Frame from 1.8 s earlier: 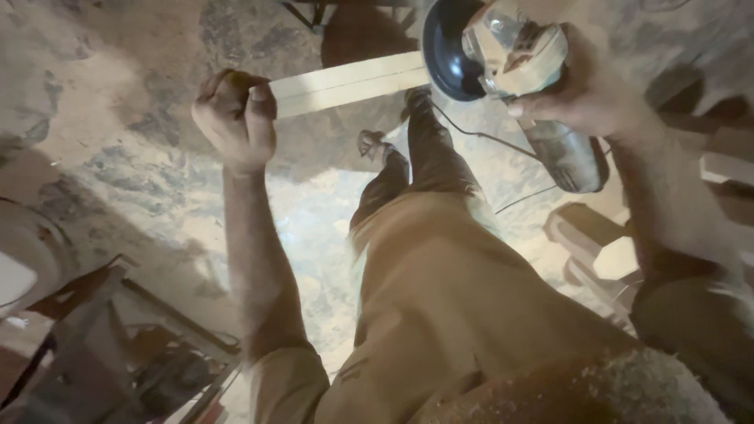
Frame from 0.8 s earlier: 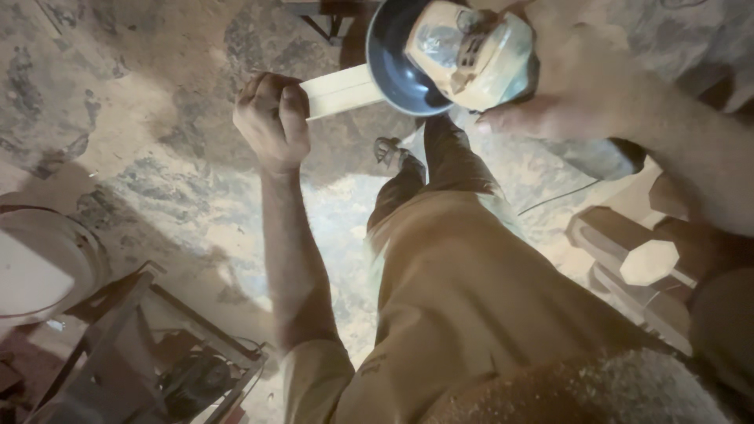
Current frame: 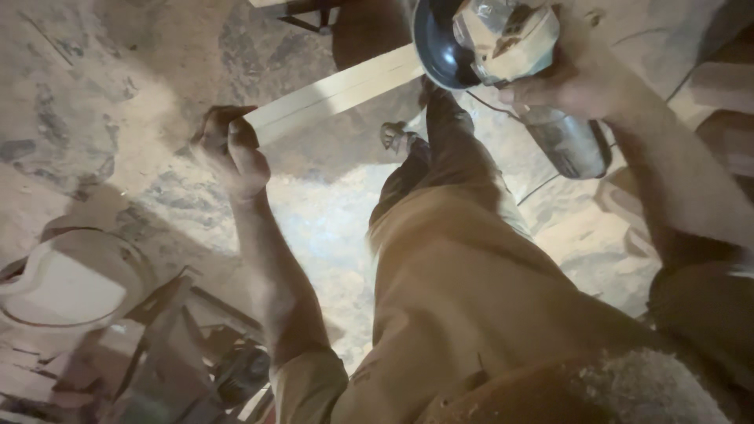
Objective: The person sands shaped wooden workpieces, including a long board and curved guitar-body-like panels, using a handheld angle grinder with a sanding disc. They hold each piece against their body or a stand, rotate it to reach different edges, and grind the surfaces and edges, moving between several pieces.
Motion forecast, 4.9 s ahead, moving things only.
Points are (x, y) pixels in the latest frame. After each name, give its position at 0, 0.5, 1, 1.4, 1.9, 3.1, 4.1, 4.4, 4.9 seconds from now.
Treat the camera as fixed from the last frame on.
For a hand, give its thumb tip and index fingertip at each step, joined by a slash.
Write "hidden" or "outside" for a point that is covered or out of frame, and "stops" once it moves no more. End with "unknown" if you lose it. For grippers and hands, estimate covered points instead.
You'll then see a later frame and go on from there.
angle grinder with sanding disc: (524, 71) (531, 83) (470, 71) (496, 83) (526, 81) (521, 77) (535, 126) (530, 117) (531, 108)
shaped wooden panel: (342, 90) (349, 79) (318, 87) (337, 82) (345, 78) (353, 73) (370, 92) stops
left hand: (236, 122)/(252, 114) (236, 108)/(254, 108) (244, 94)/(261, 95) (241, 104)/(256, 97) (228, 112)/(244, 101) (246, 98)/(263, 91) (240, 130)/(259, 114) stops
right hand: (504, 99)/(512, 7) (518, 97)/(521, 37) (457, 119)/(449, 6) (483, 113)/(477, 49) (508, 85)/(506, 50) (498, 123)/outside (526, 139)/(537, 84) (518, 132)/(532, 73) (515, 121)/(528, 61)

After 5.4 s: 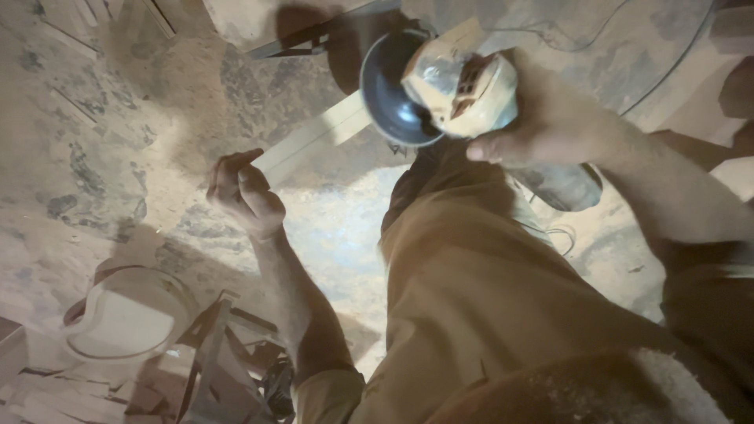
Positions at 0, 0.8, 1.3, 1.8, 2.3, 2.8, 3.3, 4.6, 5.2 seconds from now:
angle grinder with sanding disc: (483, 112) (505, 97) (472, 98) (517, 81) (542, 104) (460, 117) (468, 105) (514, 117) (429, 130)
shaped wooden panel: (339, 122) (346, 116) (331, 123) (347, 114) (337, 130) (331, 125) (333, 128) (357, 114) (317, 134)
left hand: (243, 168)/(259, 153) (245, 165)/(260, 149) (248, 162)/(262, 150) (237, 167)/(253, 151) (199, 200)/(216, 176) (231, 164)/(251, 168) (229, 173)/(239, 164) (244, 154)/(250, 166) (211, 162)/(214, 182)
right hand: (479, 156)/(484, 67) (500, 132)/(501, 48) (470, 150)/(476, 41) (507, 114)/(514, 29) (537, 116)/(535, 68) (461, 147)/(455, 72) (462, 136)/(457, 67) (509, 124)/(508, 86) (425, 168)/(431, 99)

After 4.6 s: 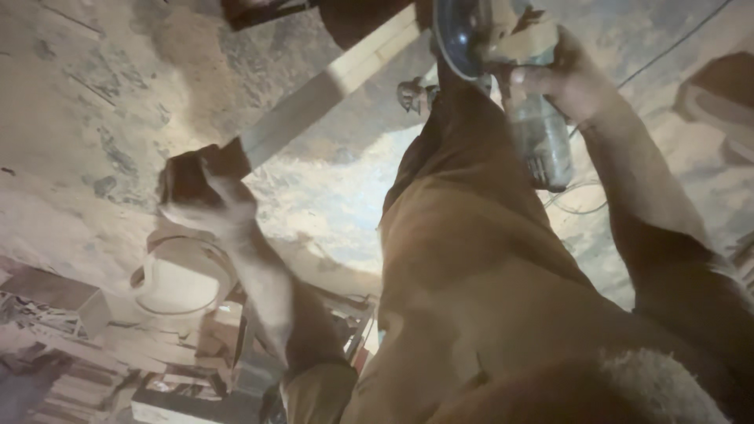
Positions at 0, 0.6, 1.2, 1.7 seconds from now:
angle grinder with sanding disc: (521, 68) (410, 101) (472, 74) (460, 76)
shaped wooden panel: (326, 90) (290, 116) stops
left hand: (202, 154)/(219, 161) (177, 163)/(190, 179) (159, 169)/(176, 172) (157, 174)/(177, 174)
right hand: (514, 79)/(514, 29) (409, 146)/(410, 62) (457, 89)/(471, 42) (457, 106)/(468, 55)

